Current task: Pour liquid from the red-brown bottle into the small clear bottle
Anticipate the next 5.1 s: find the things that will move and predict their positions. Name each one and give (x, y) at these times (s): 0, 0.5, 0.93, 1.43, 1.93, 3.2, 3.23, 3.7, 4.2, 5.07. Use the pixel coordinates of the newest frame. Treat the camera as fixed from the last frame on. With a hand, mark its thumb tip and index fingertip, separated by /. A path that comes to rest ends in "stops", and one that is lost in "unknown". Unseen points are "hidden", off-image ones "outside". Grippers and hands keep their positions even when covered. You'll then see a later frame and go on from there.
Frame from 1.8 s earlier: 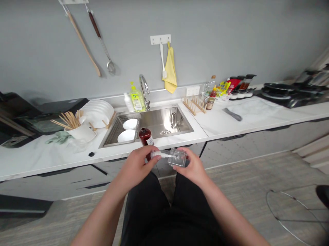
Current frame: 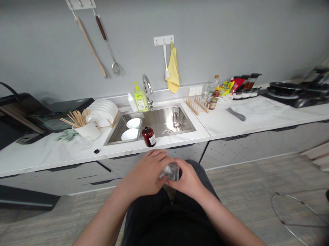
small clear square bottle: (172, 171) (173, 171) (173, 171) (173, 171) (173, 168) (213, 128) (212, 126) (205, 117) stops
white pump top: (166, 171) (167, 169) (166, 170) (166, 167) (167, 162) (214, 123) (214, 122) (205, 112) stops
small clear square bottle: (86, 143) (86, 143) (86, 143) (86, 143) (86, 143) (86, 143) (86, 143) (86, 143) (86, 143) (131, 162)
left hand: (166, 174)/(175, 165) (166, 173)/(172, 168) (166, 174)/(174, 165) (171, 170)/(163, 163) (169, 167)/(166, 153) (156, 164)/(159, 164) (154, 163)/(157, 163) (140, 151)/(142, 153) (96, 140)/(92, 141) unknown
right hand: (168, 180)/(168, 163) (168, 180)/(168, 163) (169, 179)/(168, 163) (169, 181)/(169, 162) (169, 175)/(171, 159) (208, 125)/(219, 121) (208, 125)/(219, 121) (200, 118)/(211, 113) (198, 123)/(214, 116) (196, 135)/(198, 130)

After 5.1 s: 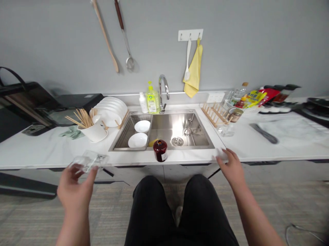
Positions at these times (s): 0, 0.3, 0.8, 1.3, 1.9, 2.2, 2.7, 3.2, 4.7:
small clear square bottle: (138, 179) (165, 199) (188, 213) (183, 209) (183, 203) (184, 202) (183, 204) (183, 204) (179, 204)
white pump top: hidden (160, 197) (189, 216) (181, 215) (182, 206) (181, 201) (182, 204) (181, 205) (173, 207)
right hand: (216, 156)/(219, 150) (188, 215)/(187, 186) (187, 242)/(190, 211) (179, 232)/(183, 205) (181, 224)/(184, 200) (181, 222)/(183, 200) (181, 222)/(183, 200) (181, 224)/(183, 201) (180, 223)/(181, 198)

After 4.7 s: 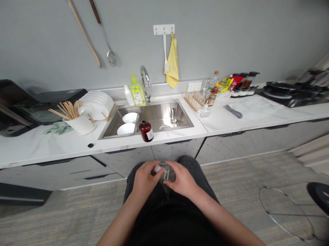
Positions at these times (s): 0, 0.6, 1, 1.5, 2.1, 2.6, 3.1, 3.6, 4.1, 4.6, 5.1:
small clear square bottle: (165, 172) (166, 171) (167, 172) (166, 171) (169, 167) (166, 161) (176, 145) (178, 146) (179, 147) (187, 151) (184, 148)
white pump top: (157, 169) (158, 168) (157, 166) (155, 166) (153, 164) (134, 154) (80, 144) (90, 132) (90, 136) stops
left hand: (162, 169)/(160, 164) (160, 169)/(161, 165) (160, 167)/(161, 165) (157, 166)/(158, 164) (154, 163)/(154, 162) (133, 154)/(129, 153) (89, 139)/(84, 140) (95, 135)/(90, 136) (133, 137)/(122, 123) (151, 137)/(145, 129) (151, 136)/(145, 128)
right hand: (166, 182)/(164, 163) (168, 181)/(167, 163) (167, 182)/(167, 163) (168, 179)/(167, 162) (169, 175)/(169, 158) (166, 169)/(167, 153) (174, 150)/(178, 138) (176, 151)/(180, 139) (177, 152)/(181, 139) (186, 158)/(189, 143) (182, 153)/(185, 139)

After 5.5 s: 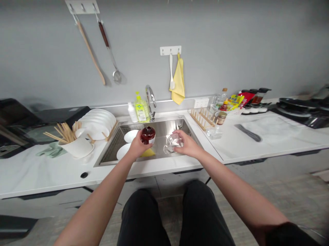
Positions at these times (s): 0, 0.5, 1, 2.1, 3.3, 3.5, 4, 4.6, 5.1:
red-brown bottle: (148, 136) (153, 128) stops
small clear square bottle: (174, 141) (165, 131) (164, 130) (164, 131) stops
left hand: (154, 144)/(147, 132) (155, 134)/(153, 123) (153, 135)/(152, 124) (148, 133)/(152, 123) (147, 131)/(153, 123) stops
right hand: (173, 149)/(173, 134) (163, 136)/(164, 128) (163, 135)/(163, 126) (161, 137)/(162, 128) stops

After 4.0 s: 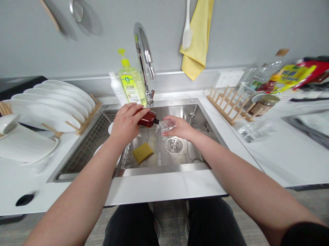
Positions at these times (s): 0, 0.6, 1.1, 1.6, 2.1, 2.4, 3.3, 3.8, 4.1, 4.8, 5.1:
red-brown bottle: (147, 118) (147, 118) (147, 118) (147, 119) (147, 117) (147, 116) (146, 109) (147, 107) (148, 105) (154, 101) (158, 98)
left hand: (137, 121)/(150, 109) (138, 121)/(150, 109) (138, 120)/(150, 109) (139, 120)/(151, 110) (137, 119)/(152, 109) (137, 118)/(152, 108) (134, 110)/(152, 101) (134, 108)/(153, 99) (134, 106)/(156, 98) (143, 98)/(162, 95) (148, 97)/(169, 95)
right hand: (161, 135)/(163, 121) (161, 135)/(162, 121) (161, 135)/(162, 121) (161, 136)/(162, 122) (162, 135)/(163, 121) (162, 134)/(163, 121) (161, 132)/(162, 117) (160, 132)/(162, 115) (160, 132)/(162, 114) (160, 131)/(162, 111) (160, 130)/(163, 111)

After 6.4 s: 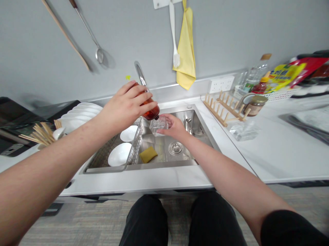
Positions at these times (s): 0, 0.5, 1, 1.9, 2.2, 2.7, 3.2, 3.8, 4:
red-brown bottle: (150, 109) (147, 111) (143, 119) (117, 161) (116, 164) (119, 165) (116, 168) outside outside
small clear square bottle: (159, 126) (160, 125) (160, 125) (161, 133) (170, 179) (169, 183) stops
left hand: (144, 108)/(157, 107) (140, 112)/(151, 105) (143, 127)/(139, 111) (124, 170)/(119, 154) (123, 174)/(120, 156) (124, 176)/(122, 156) (122, 180)/(120, 158) outside/(113, 235) (54, 199)/(50, 189)
right hand: (155, 132)/(158, 116) (156, 133)/(158, 118) (157, 132)/(160, 117) (158, 140)/(166, 119) (166, 192)/(173, 160) (168, 196)/(171, 168) (175, 194)/(183, 161) outside/(155, 225) outside/(172, 222)

